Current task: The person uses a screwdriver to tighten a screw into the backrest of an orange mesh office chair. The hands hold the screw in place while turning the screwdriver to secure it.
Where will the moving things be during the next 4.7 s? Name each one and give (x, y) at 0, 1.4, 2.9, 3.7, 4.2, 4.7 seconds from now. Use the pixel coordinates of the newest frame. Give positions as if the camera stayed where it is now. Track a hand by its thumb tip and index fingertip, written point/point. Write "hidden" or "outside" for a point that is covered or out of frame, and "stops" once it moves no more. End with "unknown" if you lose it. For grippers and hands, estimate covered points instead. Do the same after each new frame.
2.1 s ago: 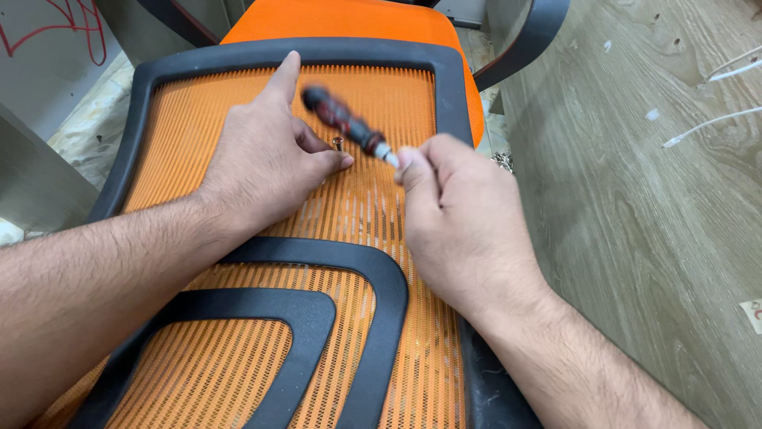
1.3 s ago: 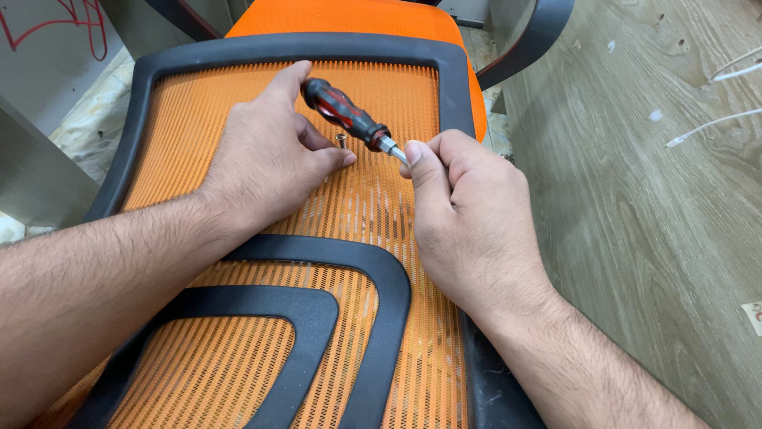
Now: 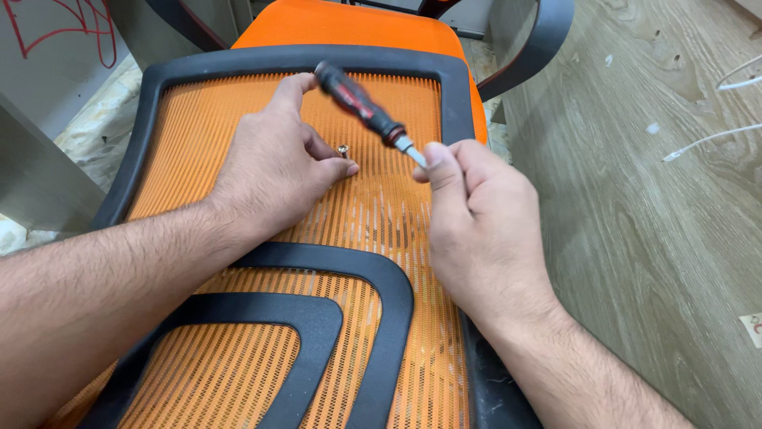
red and black screwdriver: (392, 133) (441, 140) (467, 122) (457, 132) (460, 132) (449, 128)
small metal screw: (344, 151) (377, 263) (397, 259) (405, 266) (401, 262) (400, 259)
left hand: (346, 167)/(310, 77) (375, 261)/(372, 251) (391, 276)/(392, 254) (411, 276)/(407, 261) (391, 278)/(390, 268) (388, 276)/(391, 267)
right hand: (434, 148)/(424, 182) (397, 188)/(397, 183) (424, 154)/(411, 177) (408, 171)/(409, 184) (411, 168)/(409, 176) (416, 184)/(404, 182)

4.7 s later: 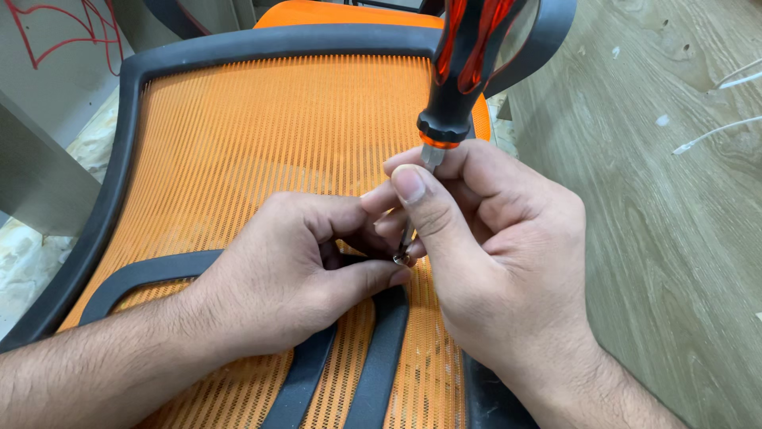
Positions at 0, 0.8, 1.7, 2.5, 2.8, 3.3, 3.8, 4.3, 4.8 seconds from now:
red and black screwdriver: (443, 124) (448, 128) (431, 125) (448, 109) (453, 106) (444, 109) (454, 128) (453, 118) (437, 126)
left hand: (388, 275)/(391, 267) (402, 272)/(405, 257) (405, 270)/(416, 246) (393, 268)/(395, 248) (395, 265)/(397, 242) (393, 267)/(392, 250) (394, 265)/(399, 246) (394, 270)/(396, 254) (396, 271)/(392, 256)
right hand: (410, 182)/(400, 180) (398, 178)/(413, 183) (404, 177)/(422, 182) (411, 164)/(417, 156) (408, 154)/(414, 145) (405, 163)/(408, 161) (394, 173)/(415, 173) (409, 163)/(401, 166) (394, 178)/(399, 185)

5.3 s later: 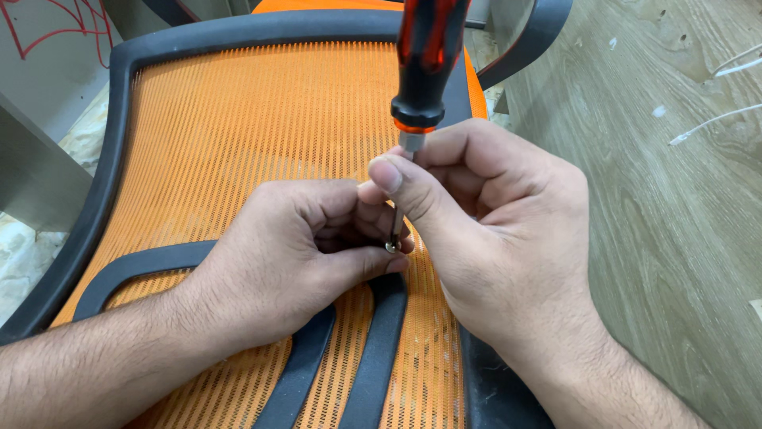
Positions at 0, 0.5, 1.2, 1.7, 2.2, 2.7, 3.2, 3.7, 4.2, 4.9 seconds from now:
red and black screwdriver: (417, 112) (446, 100) (472, 99) (463, 101) (458, 91) (462, 99) (440, 96) (449, 94) (438, 106) (470, 119)
small metal screw: (392, 247) (390, 234) (381, 227) stops
left hand: (399, 256)/(403, 242) (390, 245)/(393, 232) (378, 237)/(393, 214) (379, 234)/(395, 222) (381, 240)/(394, 228) (382, 240)/(396, 232) (385, 234)/(398, 227) (376, 243)/(384, 236) (384, 238)/(398, 221) (380, 237)/(396, 224)
right hand: (390, 167)/(395, 172) (403, 152)/(410, 143) (411, 145)/(417, 144) (404, 154)/(413, 155) (411, 157)/(406, 135) (407, 147)/(407, 152) (391, 155)/(402, 161) (412, 150)/(398, 148) (392, 146)/(400, 150) (417, 144)/(409, 129)

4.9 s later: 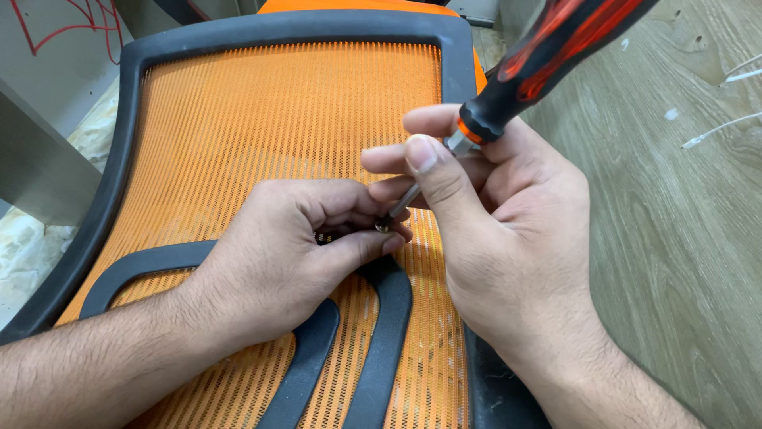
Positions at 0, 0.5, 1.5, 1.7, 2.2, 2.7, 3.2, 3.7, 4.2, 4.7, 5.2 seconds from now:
red and black screwdriver: (481, 120) (456, 101) (460, 108) (473, 109) (468, 102) (473, 103) (458, 99) (464, 97) stops
right hand: (426, 146)/(417, 130) (416, 143)/(417, 145) (404, 152)/(409, 150) (415, 151)/(413, 135) (408, 150)/(410, 143) (424, 152)/(422, 133) (416, 142)/(419, 144) (430, 145)/(415, 135) (417, 140)/(410, 145) stops

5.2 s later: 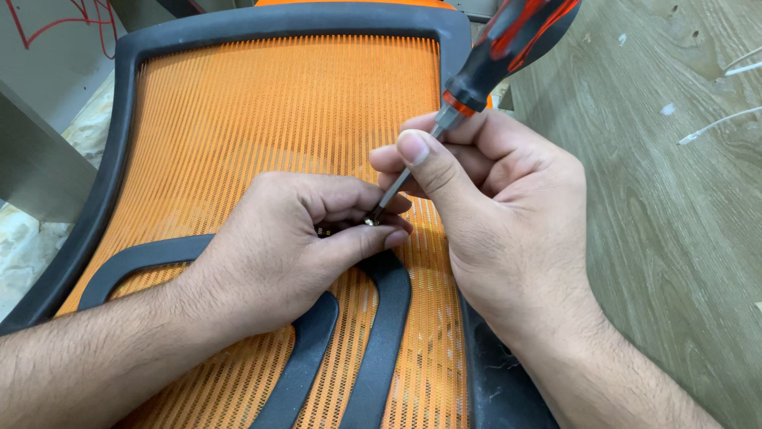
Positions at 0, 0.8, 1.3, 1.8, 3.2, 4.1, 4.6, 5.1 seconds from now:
red and black screwdriver: (464, 94) (450, 95) (445, 98) (456, 95) (491, 87) (488, 84) (470, 85) (471, 96)
small metal screw: (370, 222) (369, 222) (370, 222) (365, 220) (342, 177) (362, 185) (385, 219) (386, 221)
left hand: (383, 240)/(394, 226) (389, 238)/(400, 226) (388, 236)/(402, 219) (381, 237)/(394, 227) (361, 182)/(387, 166) (358, 201)/(382, 176) (385, 231)/(392, 210) (385, 236)/(388, 216)
right hand: (419, 137)/(410, 133) (409, 142)/(403, 129) (406, 141)/(405, 135) (418, 149)/(407, 124) (443, 129)/(440, 113) (443, 125)/(435, 113) (427, 135)/(431, 126) (419, 134)/(434, 131)

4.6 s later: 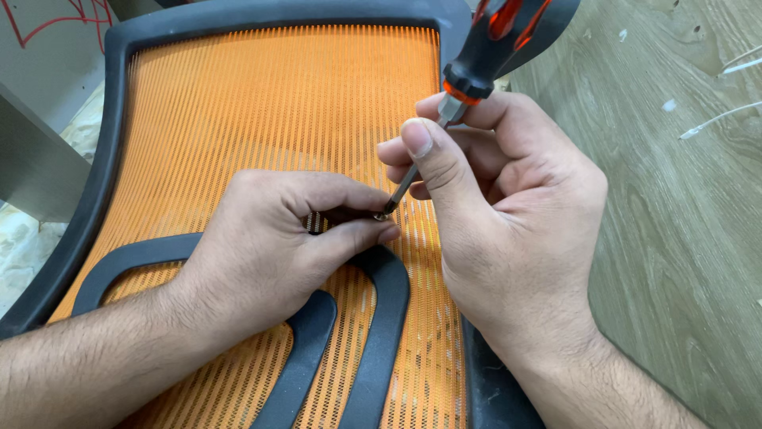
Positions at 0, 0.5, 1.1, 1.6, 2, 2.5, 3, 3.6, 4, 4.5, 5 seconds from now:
red and black screwdriver: (467, 81) (468, 91) (458, 103) (446, 89) (435, 96) (428, 104) (438, 100) (447, 95) (431, 101) (413, 101) (437, 110)
right hand: (424, 132)/(428, 123) (415, 131)/(431, 127) (402, 136)/(398, 132) (409, 147)/(403, 134) (401, 153)/(396, 140) (386, 149)/(393, 155) (391, 152)/(401, 160) (396, 136)/(399, 144) (390, 150)/(396, 157) (385, 152)/(383, 152) (396, 144)/(383, 137)

